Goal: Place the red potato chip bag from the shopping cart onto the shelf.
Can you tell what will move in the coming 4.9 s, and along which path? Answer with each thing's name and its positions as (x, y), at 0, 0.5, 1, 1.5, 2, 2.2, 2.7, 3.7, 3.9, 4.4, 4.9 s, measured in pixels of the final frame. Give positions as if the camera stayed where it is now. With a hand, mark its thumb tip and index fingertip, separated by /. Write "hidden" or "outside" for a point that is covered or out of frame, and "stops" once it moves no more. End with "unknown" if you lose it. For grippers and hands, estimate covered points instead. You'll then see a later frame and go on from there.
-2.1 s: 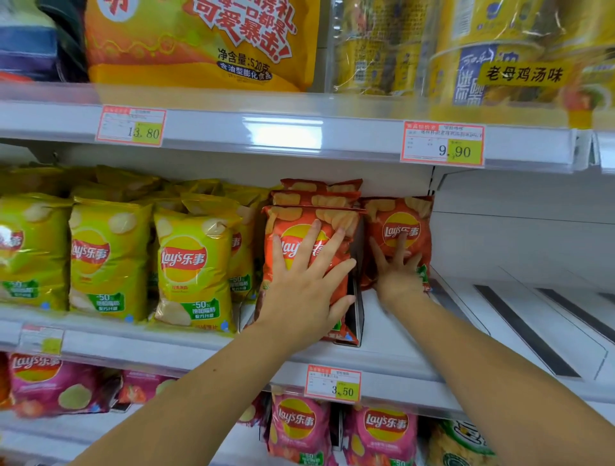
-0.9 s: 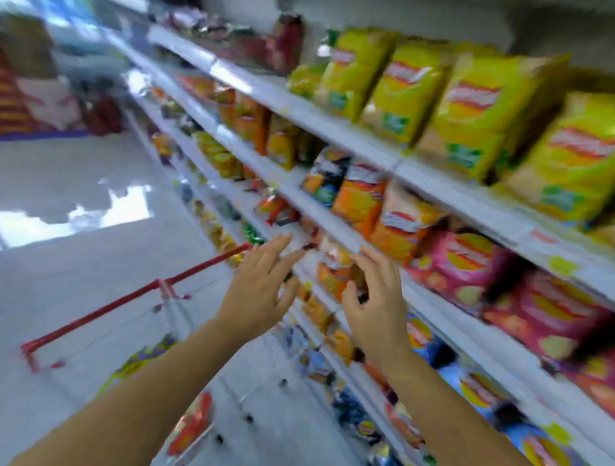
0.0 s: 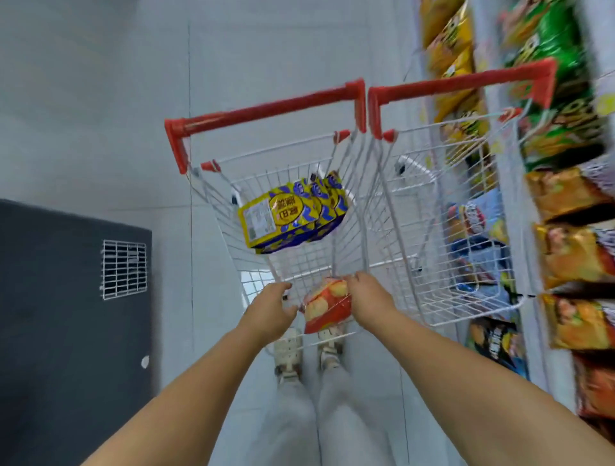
red Lay's potato chip bag: (328, 305) (320, 283) outside hidden hidden hidden hidden hidden hidden hidden hidden
left hand: (296, 303)/(288, 280) (307, 282)/(282, 250) outside unknown
right hand: (354, 296)/(346, 279) (352, 284)/(350, 286) outside unknown

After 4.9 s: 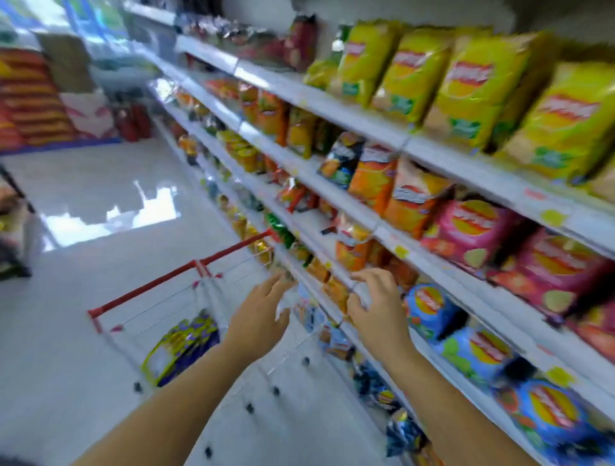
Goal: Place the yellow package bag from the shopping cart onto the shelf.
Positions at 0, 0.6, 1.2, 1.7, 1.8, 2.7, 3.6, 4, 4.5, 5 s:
yellow and blue snack bag: (173, 352) (173, 352) (173, 347) (169, 344) (169, 339) (179, 363) (166, 347) (198, 333) (367, 356) outside
yellow and blue snack bag: hidden hidden (187, 329) (177, 333) (175, 334) (155, 341) (143, 318) (182, 290) (390, 356) outside
bunch of yellow and blue snack bags: (202, 331) (202, 331) (202, 331) (202, 331) (202, 331) (201, 336) (199, 306) (255, 289) (525, 341) hidden
left hand: (287, 307)/(290, 280) (160, 347)/(153, 337) (163, 348)/(156, 341) (180, 353)/(161, 335) (186, 347)/(160, 328) (150, 345)/(156, 351) (138, 326)/(144, 326) (167, 308)/(173, 314) (392, 301)/(380, 319) unknown
right hand: (351, 292)/(349, 279) (220, 308)/(219, 302) (190, 331)/(202, 330) (180, 331)/(182, 334) (175, 328)/(176, 329) (196, 331)/(208, 325) (203, 295)/(207, 293) (267, 281)/(265, 280) outside unknown

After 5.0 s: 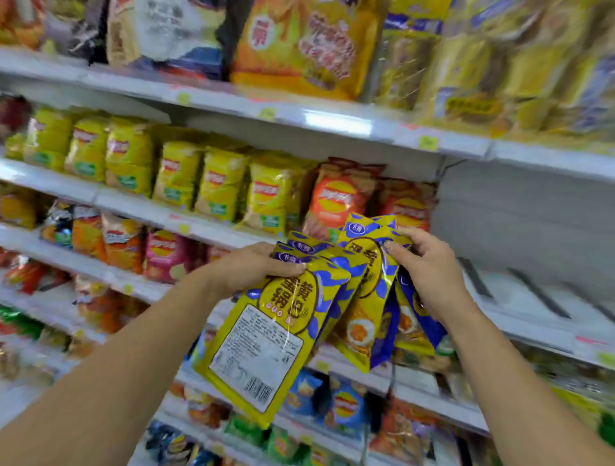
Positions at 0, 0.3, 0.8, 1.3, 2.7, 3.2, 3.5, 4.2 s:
yellow and blue snack bag: (269, 331) (335, 311) (366, 264) (375, 255) (388, 259) (396, 257) (423, 253) (479, 242)
yellow and blue snack bag: (336, 283) (408, 279) (411, 242) (403, 226) (417, 237) (424, 236) (438, 189) (425, 235)
bunch of yellow and blue snack bags: (380, 288) (457, 284) (487, 254) (476, 232) (474, 233) (462, 221) (480, 222) (481, 198)
left hand: (307, 273)/(307, 270) (379, 256)/(384, 251) (399, 217)/(399, 222) (394, 202)/(398, 212) (405, 209)/(407, 212) (414, 207)/(415, 209) (438, 204)/(438, 208) (453, 194)/(450, 202)
right hand: (383, 243)/(379, 231) (459, 239)/(459, 228) (527, 223)/(528, 214) (501, 212)/(499, 202) (452, 269)/(477, 217) (442, 255)/(463, 211) (465, 221)/(470, 220) (496, 225)/(493, 226)

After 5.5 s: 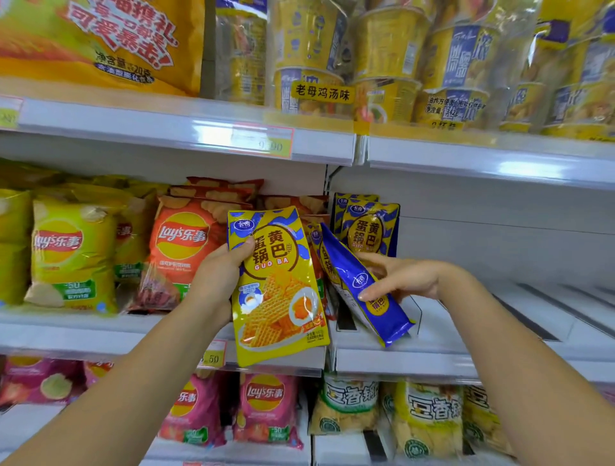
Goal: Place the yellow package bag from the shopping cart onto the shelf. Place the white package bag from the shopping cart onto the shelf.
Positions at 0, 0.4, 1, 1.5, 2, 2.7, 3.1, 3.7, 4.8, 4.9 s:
yellow and blue snack bag: (363, 286) (382, 259) (372, 248) (376, 227) (381, 207) (381, 207) (381, 207) hidden hidden hidden
yellow and blue snack bag: (277, 284) (289, 282) (307, 283) (394, 258) (388, 270) (381, 272) stops
left hand: (257, 239)/(266, 240) (267, 238)/(274, 239) (288, 237)/(296, 237) (374, 219)/(379, 217) (371, 235)/(343, 224) (331, 201)/(354, 218) (322, 201)/(342, 208) (392, 334)/(392, 299) outside outside
right hand: (352, 301)/(348, 258) (347, 261)/(421, 232) (352, 277)/(378, 239) (388, 264)/(398, 242) (428, 231)/(407, 241) (402, 220)/(383, 235) (423, 223)/(404, 230) (562, 366)/(519, 347) outside outside

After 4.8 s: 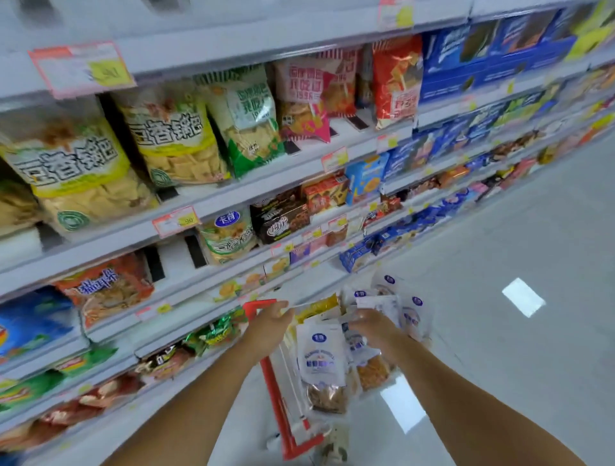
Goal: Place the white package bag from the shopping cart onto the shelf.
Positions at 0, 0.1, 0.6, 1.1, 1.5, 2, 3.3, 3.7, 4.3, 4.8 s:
white K6 snack bag with window: (323, 365) (323, 365) (324, 343) (257, 321) (247, 323) (236, 244) hidden outside outside outside
white K3 snack bag with window: hidden hidden hidden (318, 348) (319, 349) (300, 241) outside outside outside hidden
left hand: (291, 310)/(289, 302) (292, 320)/(289, 313) (307, 347)/(286, 322) (264, 341)/(262, 327) (251, 343)/(251, 328) (238, 267)/(241, 253) unknown
right hand: (346, 323)/(346, 317) (336, 329)/(337, 322) (333, 313)/(334, 312) (320, 292)/(329, 301) (327, 336)/(331, 336) (332, 209)/(327, 207) outside outside outside outside

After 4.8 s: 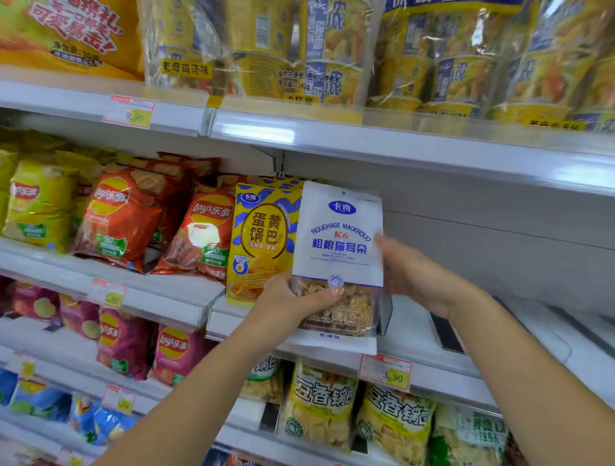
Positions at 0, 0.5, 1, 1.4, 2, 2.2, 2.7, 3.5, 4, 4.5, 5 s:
white K6 snack bag with window: (336, 267) (349, 241) (352, 230) (350, 236) stops
white snack bag with skyline print: outside outside outside outside outside outside outside outside outside outside (356, 388)
left hand: (347, 284)/(329, 269) (340, 279)/(331, 248) (332, 237)/(332, 238) (355, 245)/(360, 254) outside outside outside outside outside outside (347, 375)/(345, 374)
right hand: (358, 249)/(348, 251) (341, 264)/(363, 248) (322, 282)/(334, 245) (378, 282)/(363, 258) outside outside outside outside outside outside (493, 420)/(494, 437)

